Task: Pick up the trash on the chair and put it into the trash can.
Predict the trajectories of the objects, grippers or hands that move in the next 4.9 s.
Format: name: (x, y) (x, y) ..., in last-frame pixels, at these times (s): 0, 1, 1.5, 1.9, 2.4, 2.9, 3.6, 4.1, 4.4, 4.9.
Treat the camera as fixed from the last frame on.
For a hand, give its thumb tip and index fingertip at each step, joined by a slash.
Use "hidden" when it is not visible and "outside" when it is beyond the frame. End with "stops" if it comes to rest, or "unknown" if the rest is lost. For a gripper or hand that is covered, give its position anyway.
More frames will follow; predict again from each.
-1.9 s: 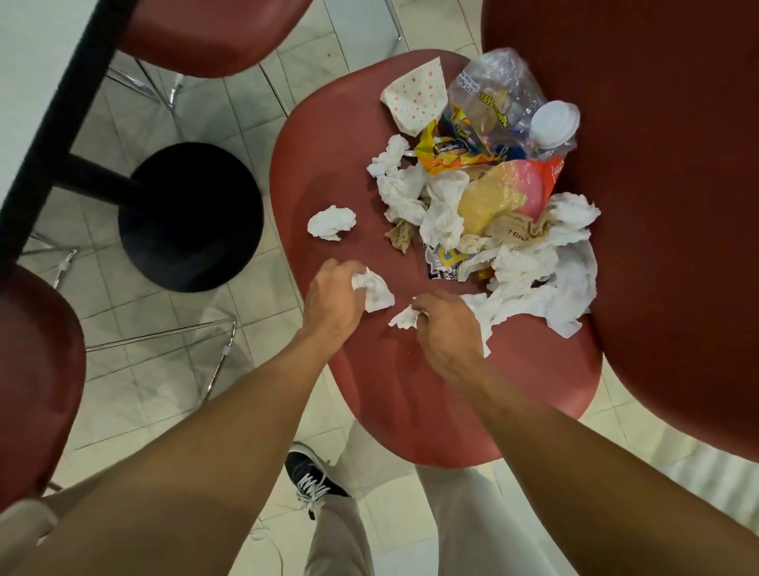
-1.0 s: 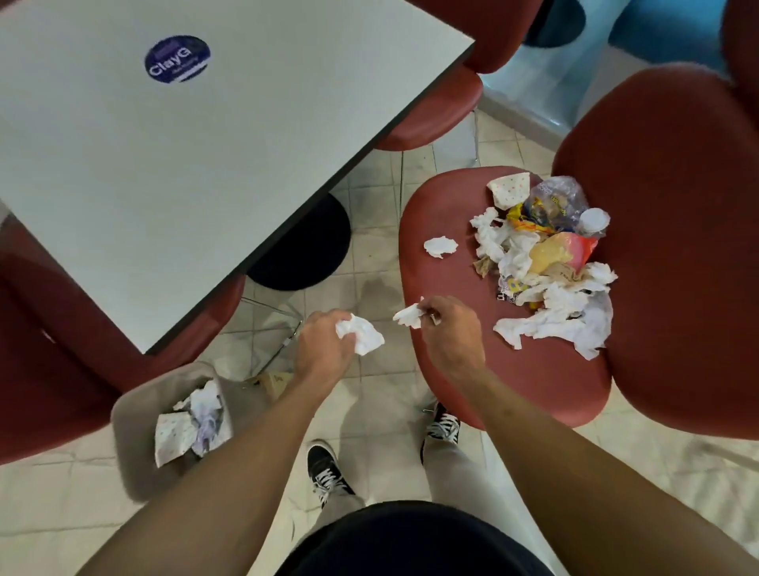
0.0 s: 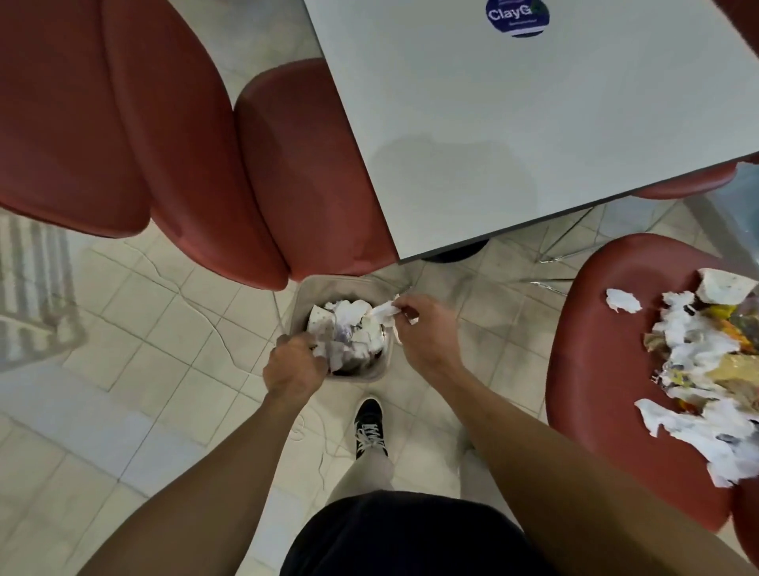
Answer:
white tissue wad: (623, 300) (623, 300) (623, 300) (623, 300) (629, 302) (638, 350) (598, 333) (430, 314) (343, 326) (316, 321)
torn white tissue: (656, 416) (656, 416) (656, 416) (638, 413) (604, 416) (611, 397) (590, 351) (472, 313) (414, 307) hidden
left hand: (320, 358)/(316, 339) (427, 332)/(428, 329) (575, 344)/(572, 334) (640, 336)/(648, 324) (620, 322)/(634, 315) (634, 350)/(645, 357) (597, 341)/(609, 330) (429, 324)/(442, 309) (343, 333)/(351, 316) (317, 333)/(327, 310)
right hand: (403, 315)/(393, 303) (514, 338)/(512, 326) (656, 402)/(653, 386) (682, 419)/(695, 406) (667, 429)/(664, 412) (685, 410)/(674, 398) (662, 376)/(652, 366) (517, 325)/(506, 321) (444, 316)/(432, 311) (381, 330)/(377, 313)

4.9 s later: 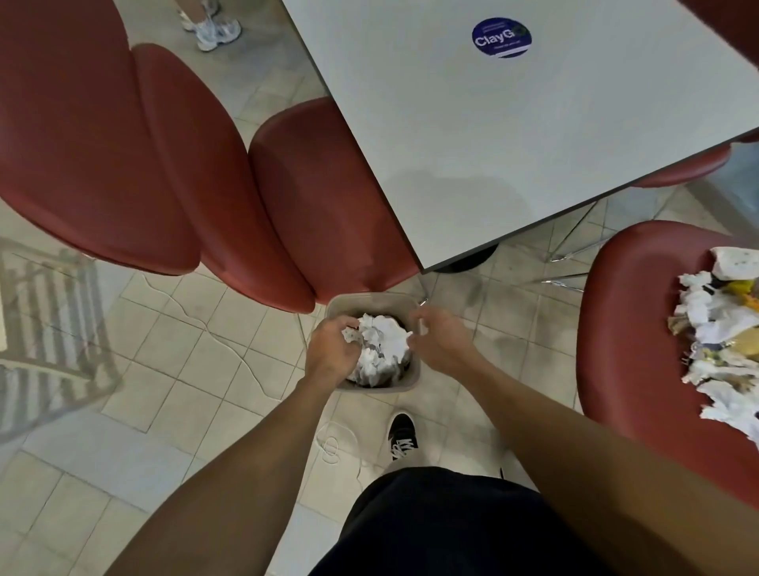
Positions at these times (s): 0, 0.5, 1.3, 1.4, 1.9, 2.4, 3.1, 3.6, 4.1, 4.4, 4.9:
white paper napkin: (727, 404) (727, 404) (727, 404) (727, 404) (727, 404) (737, 422) outside (695, 352) (489, 329) (384, 337) (357, 342)
thin grayish-white paper: outside outside outside outside outside outside outside (754, 376) (581, 335) (488, 324) (419, 336)
left hand: (354, 346)/(359, 324) (416, 334)/(426, 323) (668, 373)/(675, 362) (703, 382)/(712, 373) (745, 409)/outside (719, 402)/(728, 408) (754, 380)/outside (682, 348)/(684, 353) (466, 340)/(468, 334) (371, 361)/(367, 352) (356, 353)/(354, 350)
right hand: (414, 335)/(408, 320) (479, 328)/(479, 313) (740, 422)/(734, 407) outside/(757, 419) outside outside outside outside (595, 347)/(587, 329) (504, 332)/(494, 316) (435, 337)/(421, 325)

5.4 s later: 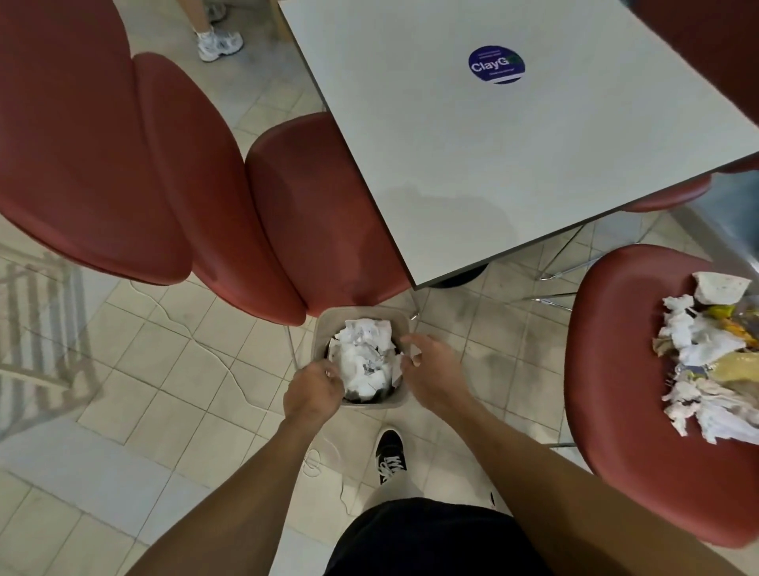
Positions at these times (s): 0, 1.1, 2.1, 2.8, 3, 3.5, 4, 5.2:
crumpled white tissue: (726, 422) (726, 422) (685, 428) (678, 404) (693, 393) (728, 364) (683, 338) (371, 342)
twisted white tissue: hidden outside (752, 414) outside outside outside outside (427, 338)
left hand: (333, 376)/(342, 373) (665, 390)/(669, 384) (687, 411)/(698, 418) (677, 395)/(684, 402) (698, 387)/(702, 391) (738, 364)/(745, 366) (694, 348)/(696, 348) (367, 357)/(371, 349)
right hand: (405, 353)/(402, 335) (749, 421)/(749, 400) (724, 425)/(724, 409) (752, 437)/(743, 426) outside outside outside (438, 345)/(434, 338)

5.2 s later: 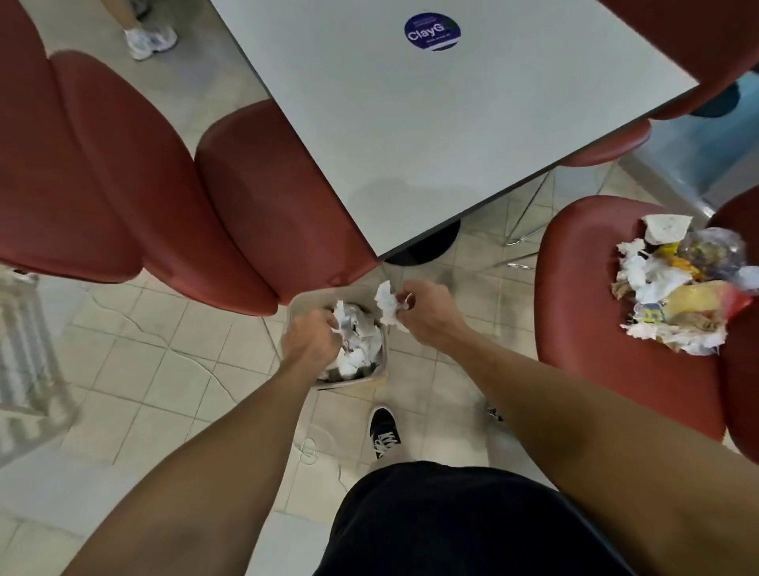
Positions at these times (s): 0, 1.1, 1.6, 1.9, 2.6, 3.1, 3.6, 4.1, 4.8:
folded white tissue: (637, 272) (637, 272) (637, 272) (637, 272) (635, 276) (635, 279) (625, 287) (524, 305) (355, 329)
long white tissue: (664, 281) (664, 281) (664, 281) (664, 281) (659, 287) (665, 295) (674, 299) (605, 308) (445, 314)
left hand: (337, 333)/(340, 326) (360, 321)/(366, 314) (517, 298)/(517, 292) (601, 285)/(601, 278) (644, 277)/(652, 267) (636, 274)/(639, 274) (628, 289)/(628, 286) (525, 315)/(527, 312) (360, 345)/(350, 342)
right hand: (402, 311)/(397, 305) (455, 302)/(454, 291) (615, 288)/(612, 278) (675, 291)/(677, 282) (669, 285)/(666, 270) (685, 290)/(679, 286) (702, 296)/(704, 281) (634, 307)/(626, 292) (464, 303)/(456, 290)

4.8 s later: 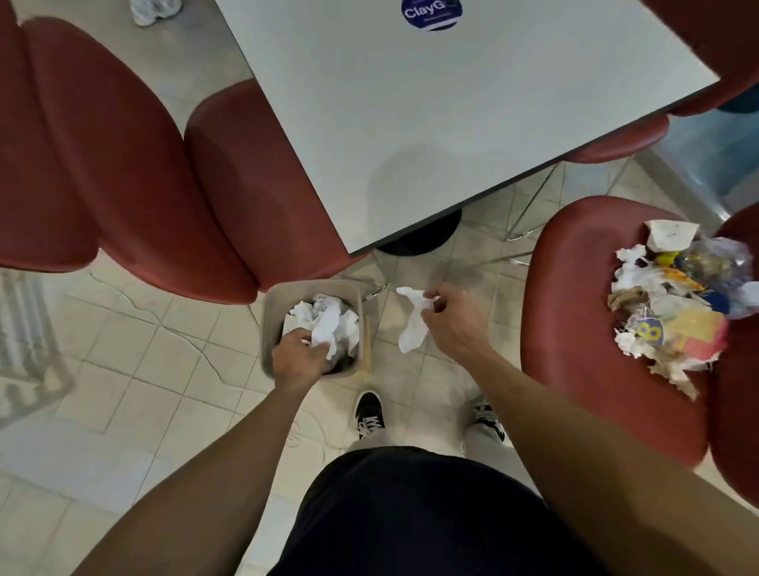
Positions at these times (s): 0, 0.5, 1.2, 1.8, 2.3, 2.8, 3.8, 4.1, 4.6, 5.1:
long white tissue: (415, 317) (323, 335) hidden hidden hidden hidden hidden hidden hidden hidden
red and yellow snack wrapper: (696, 333) (696, 333) (696, 333) (696, 333) (696, 333) (706, 329) (635, 317) (543, 294) (400, 299) (289, 311)
brown printed napkin: (677, 375) (677, 375) (677, 375) (677, 375) (663, 371) (638, 367) (647, 353) (580, 326) (462, 308) (375, 325)
left hand: (326, 343)/(318, 339) (278, 348)/(276, 342) (405, 318)/(413, 313) (606, 307)/(607, 300) (676, 322)/(707, 313) (673, 323)/(707, 321) (634, 310)/(623, 305) (532, 295)/(531, 291) (391, 303)/(391, 304) (281, 324)/(278, 315)
right hand: (433, 308)/(427, 294) (338, 320)/(339, 304) (474, 311)/(474, 304) (664, 340)/(666, 332) (699, 366)/(705, 363) (670, 372)/(670, 366) (677, 366)/(667, 358) (604, 343)/(593, 339) (475, 329)/(465, 325) (385, 338)/(376, 339)

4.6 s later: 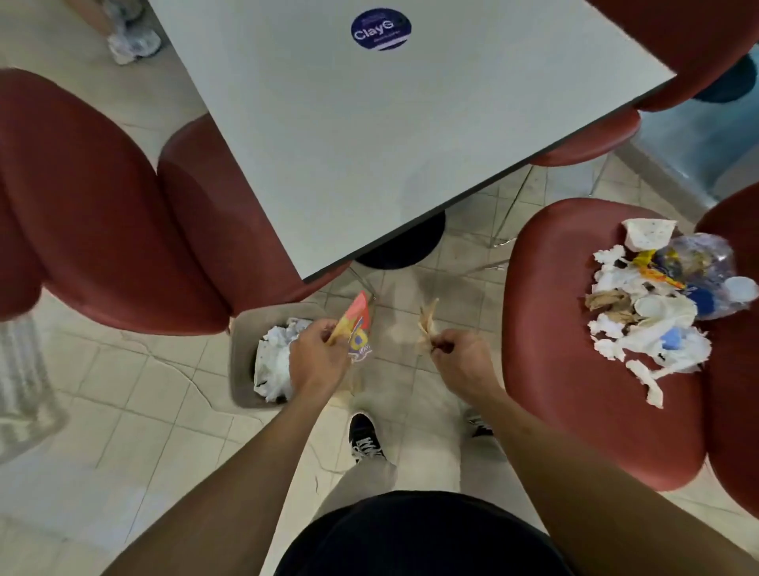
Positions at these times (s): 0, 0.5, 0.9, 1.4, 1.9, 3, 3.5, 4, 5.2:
red and yellow snack wrapper: (353, 324) (249, 342) (226, 330) (244, 351) stops
brown printed napkin: (428, 325) (338, 348) (322, 356) (292, 376) hidden hidden hidden hidden hidden
small ragged tissue wad: (608, 349) (608, 349) (608, 349) (608, 349) (608, 349) (608, 349) (600, 364) (584, 340) (310, 340)
narrow off-white tissue strip: (646, 381) (646, 381) (646, 381) (646, 381) (646, 381) (646, 381) (619, 383) (617, 364) (379, 343)
left hand: (345, 328)/(346, 329) (238, 357)/(236, 347) (214, 339)/(210, 333) (243, 370)/(236, 351) (300, 354)/(306, 342) (614, 338)/(629, 329) (602, 350)/(609, 359) (584, 340)/(594, 333) (314, 347)/(311, 331)
right hand: (435, 349)/(425, 345) (345, 364)/(336, 365) (329, 363)/(317, 368) (295, 385)/(280, 375) (371, 369)/(368, 354) (652, 368)/(651, 359) (637, 392)/(626, 383) (641, 370)/(626, 356) (398, 336)/(381, 331)

